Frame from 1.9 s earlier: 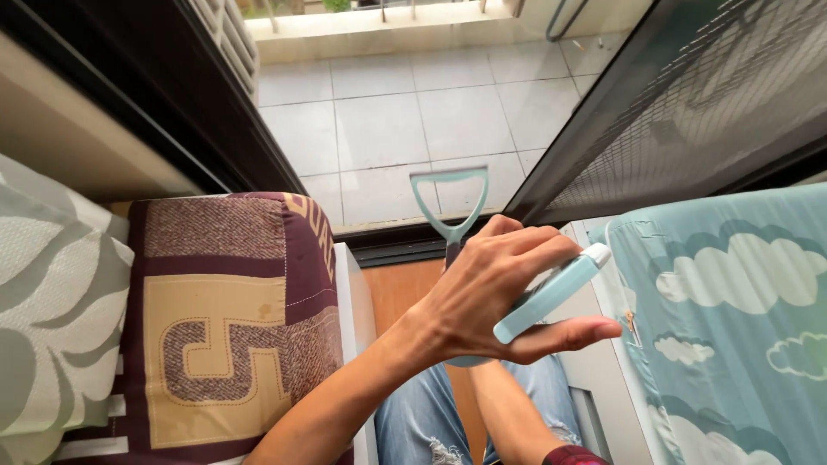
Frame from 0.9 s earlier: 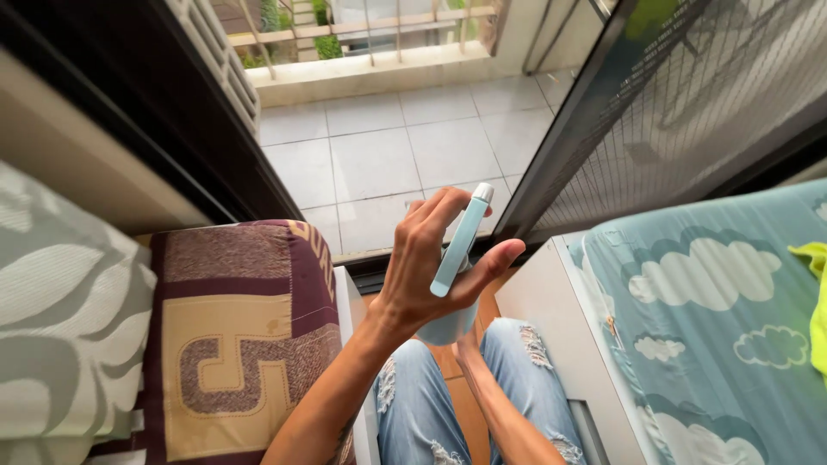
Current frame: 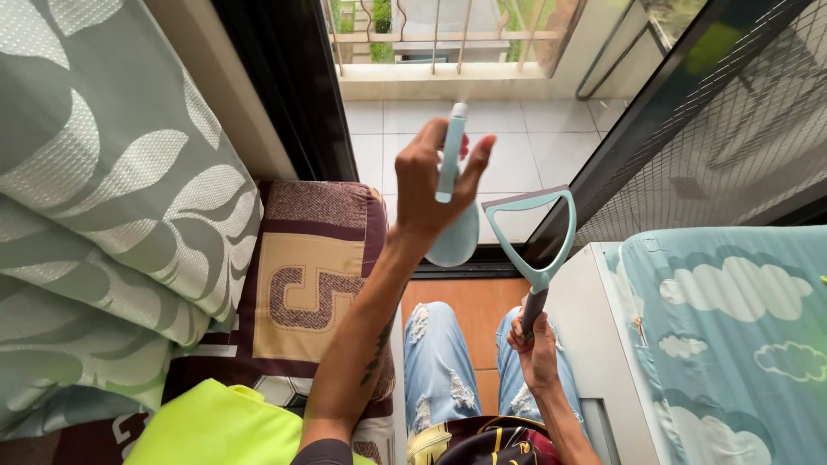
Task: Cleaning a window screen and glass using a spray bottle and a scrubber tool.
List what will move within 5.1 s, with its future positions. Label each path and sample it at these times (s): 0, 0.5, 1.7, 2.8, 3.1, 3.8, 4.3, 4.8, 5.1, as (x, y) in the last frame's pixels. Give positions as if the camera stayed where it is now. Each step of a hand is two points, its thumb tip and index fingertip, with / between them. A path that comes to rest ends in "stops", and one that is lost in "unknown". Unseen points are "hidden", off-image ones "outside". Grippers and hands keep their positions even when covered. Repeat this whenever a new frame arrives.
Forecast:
light blue spray bottle: (451, 207) (433, 184) (425, 195) (421, 200) (416, 192) (410, 199) (410, 195) (406, 197) (402, 196)
light blue scrubber with gray handle: (538, 274) (574, 151) (565, 10) (606, 22) (508, 213) (523, 8) outside (445, 148) (452, 62)
left hand: (492, 140)/(461, 142) (468, 119)/(429, 112) (454, 129)/(425, 127) (445, 134)/(418, 131) (441, 125)/(416, 122) (441, 129)/(412, 125) (452, 127)/(412, 118) (449, 130)/(406, 119) (449, 130)/(404, 111)
right hand: (546, 314)/(520, 317) (561, 195)/(543, 187) (562, 48)/(534, 67) (624, 10)/(598, 25) (516, 234)/(499, 248) (515, 73)/(489, 93) (504, 0)/(493, 7) (425, 216)/(429, 202) (454, 129)/(451, 142)

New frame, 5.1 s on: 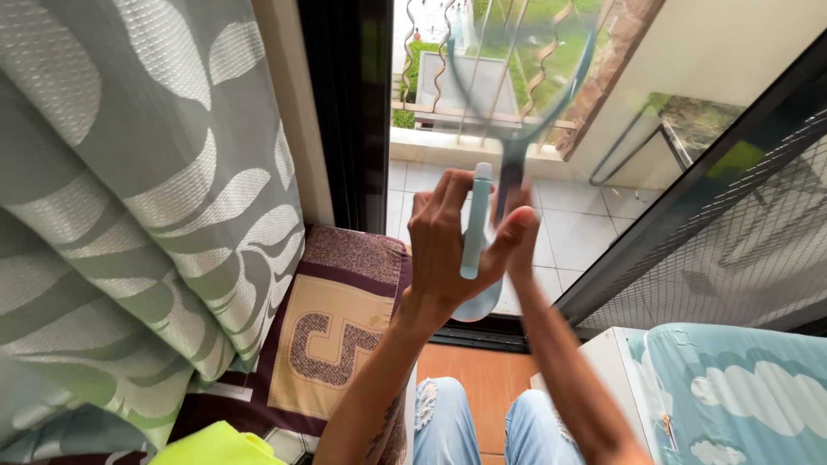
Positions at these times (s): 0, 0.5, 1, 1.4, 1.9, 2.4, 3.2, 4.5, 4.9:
light blue spray bottle: (474, 266) (473, 263) (488, 283) (504, 293) (536, 320) (547, 334) (546, 334) (485, 299) (483, 294)
light blue scrubber with gray handle: (514, 137) (474, 146) (488, 77) (439, 228) (773, 52) (595, 220) (564, 210) (580, 37) (489, 119)
left hand: (533, 212)/(486, 186) (529, 204)/(481, 184) (559, 235)/(506, 213) (578, 247)/(528, 214) (607, 291)/(575, 252) (623, 307)/(589, 269) (617, 301)/(586, 261) (561, 245)/(514, 220) (564, 246)/(515, 213)
right hand: (507, 197)/(502, 208) (467, 188)/(462, 201) (483, 145)/(479, 128) (488, 249)/(480, 242) (735, 115)/(687, 139) (586, 254)/(567, 269) (559, 245)/(545, 253) (560, 120)/(533, 143) (516, 171)/(481, 188)

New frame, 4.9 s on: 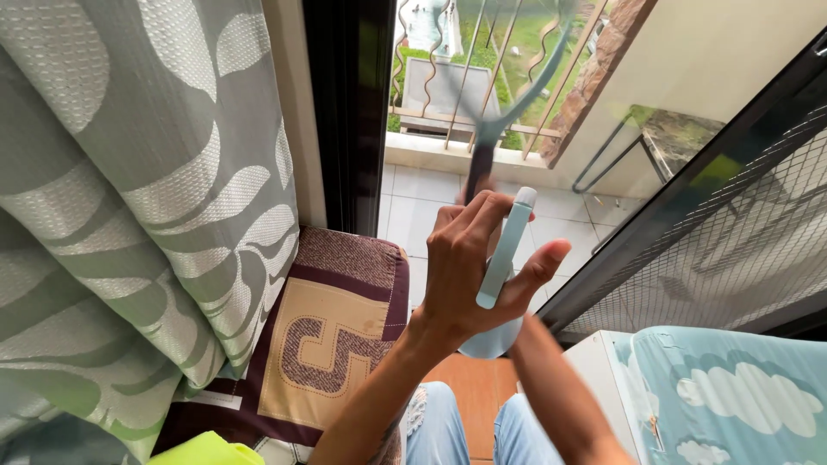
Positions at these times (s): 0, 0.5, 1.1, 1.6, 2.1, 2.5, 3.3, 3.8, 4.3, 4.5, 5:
light blue spray bottle: (491, 297) (493, 304) (504, 310) (516, 315) (519, 326) (521, 333) (532, 335) (516, 314) (511, 300) stops
light blue scrubber with gray handle: (490, 127) (665, 32) (567, 233) (556, 270) (546, 304) (554, 343) (543, 350) (717, 107) (571, 244) (541, 285) (589, 94)
left hand: (572, 250)/(522, 218) (569, 258)/(524, 223) (562, 265)/(533, 236) (574, 269)/(544, 246) (581, 281)/(551, 257) (583, 287)/(556, 269) (593, 293)/(558, 282) (564, 260)/(539, 246) (547, 242)/(526, 232) (537, 237)/(517, 227) (550, 247)/(525, 230)
right hand: (516, 177)/(482, 193) (633, 112)/(589, 135) (565, 261)/(541, 278) (799, 9)/(725, 63) (555, 342)/(536, 364) (565, 390)/(536, 401) (557, 395)/(533, 411) (751, 101)/(694, 138) (566, 270)/(542, 282) (542, 306)/(522, 314) (601, 103)/(574, 121)

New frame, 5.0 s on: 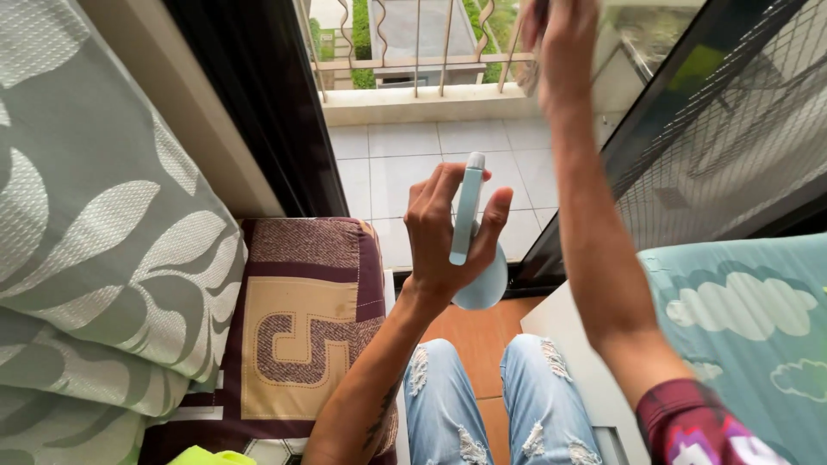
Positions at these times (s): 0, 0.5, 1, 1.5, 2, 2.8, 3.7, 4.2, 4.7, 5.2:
light blue spray bottle: (472, 253) (465, 251) (460, 255) (443, 245) (440, 248) (339, 233) (310, 238) (336, 239) (361, 247) (378, 243)
light blue scrubber with gray handle: (540, 13) (520, 131) (481, 99) (543, 183) (547, 151) (500, 86) (469, 190) (458, 229) (486, 97) (542, 142)
left hand: (509, 190)/(483, 176) (504, 187)/(475, 174) (500, 187)/(468, 172) (467, 173)/(444, 170) (468, 178)/(442, 174) (320, 150)/(312, 156) (285, 166)/(272, 156) (323, 157)/(307, 163) (373, 164)/(350, 176) (396, 158)/(369, 164)
right hand: (553, 21)/(529, 48) (516, 170)/(500, 172) (484, 151)/(467, 163) (545, 218)/(521, 235) (544, 187)/(519, 201) (504, 106)/(485, 108) (436, 78)/(418, 97) (472, 261)/(460, 271) (500, 120)/(481, 139) (536, 193)/(513, 207)

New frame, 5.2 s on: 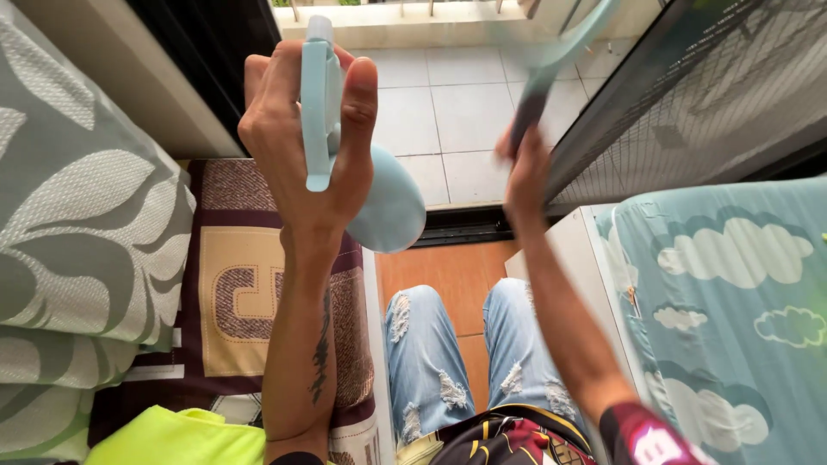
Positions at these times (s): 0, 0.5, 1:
light blue scrubber with gray handle: (544, 70) (507, 125) (481, 187)
left hand: (377, 66)/(347, 81) (378, 87)/(355, 104) (405, 89)/(371, 77)
right hand: (536, 129)/(510, 146) (504, 165)/(483, 182) (499, 233)/(480, 251)

